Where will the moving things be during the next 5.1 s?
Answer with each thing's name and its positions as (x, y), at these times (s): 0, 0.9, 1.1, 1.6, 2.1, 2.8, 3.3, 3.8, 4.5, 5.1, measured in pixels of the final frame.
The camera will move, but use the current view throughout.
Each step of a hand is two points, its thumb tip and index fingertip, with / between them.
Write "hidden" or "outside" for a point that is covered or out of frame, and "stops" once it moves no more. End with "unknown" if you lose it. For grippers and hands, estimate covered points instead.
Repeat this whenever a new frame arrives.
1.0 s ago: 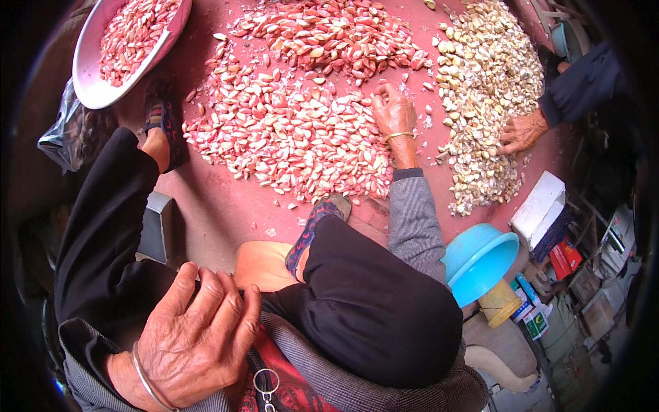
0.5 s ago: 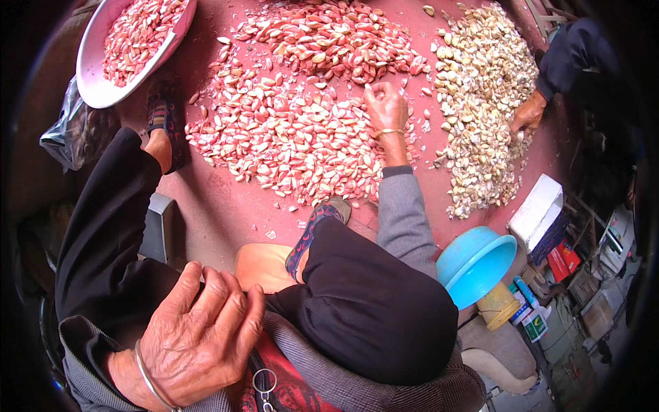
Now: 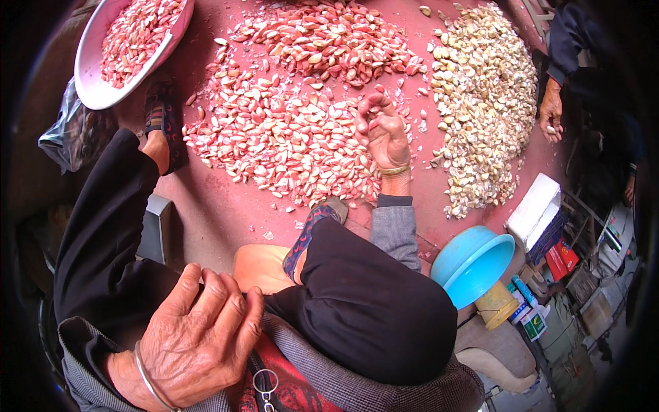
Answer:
pale garlic clove: hidden hidden hidden hidden (347, 105) (339, 106) (221, 36) hidden hidden hidden
left hand: (235, 348)/(251, 292) (237, 349)/(255, 293) (237, 347)/(254, 290) (237, 348)/(255, 292) (240, 353)/(254, 292) (228, 355)/(245, 298) (203, 349)/(199, 304) (214, 376)/(204, 352) (250, 372)/(271, 334) (253, 366)/(274, 333)
right hand: (385, 110)/(375, 105) (349, 90)/(356, 86) (346, 90)/(355, 87) (346, 101)/(350, 95) (352, 108)/(350, 118) (349, 107)/(341, 117) (222, 38)/(230, 50) outside (367, 106)/(358, 101) (365, 97)/(360, 90)

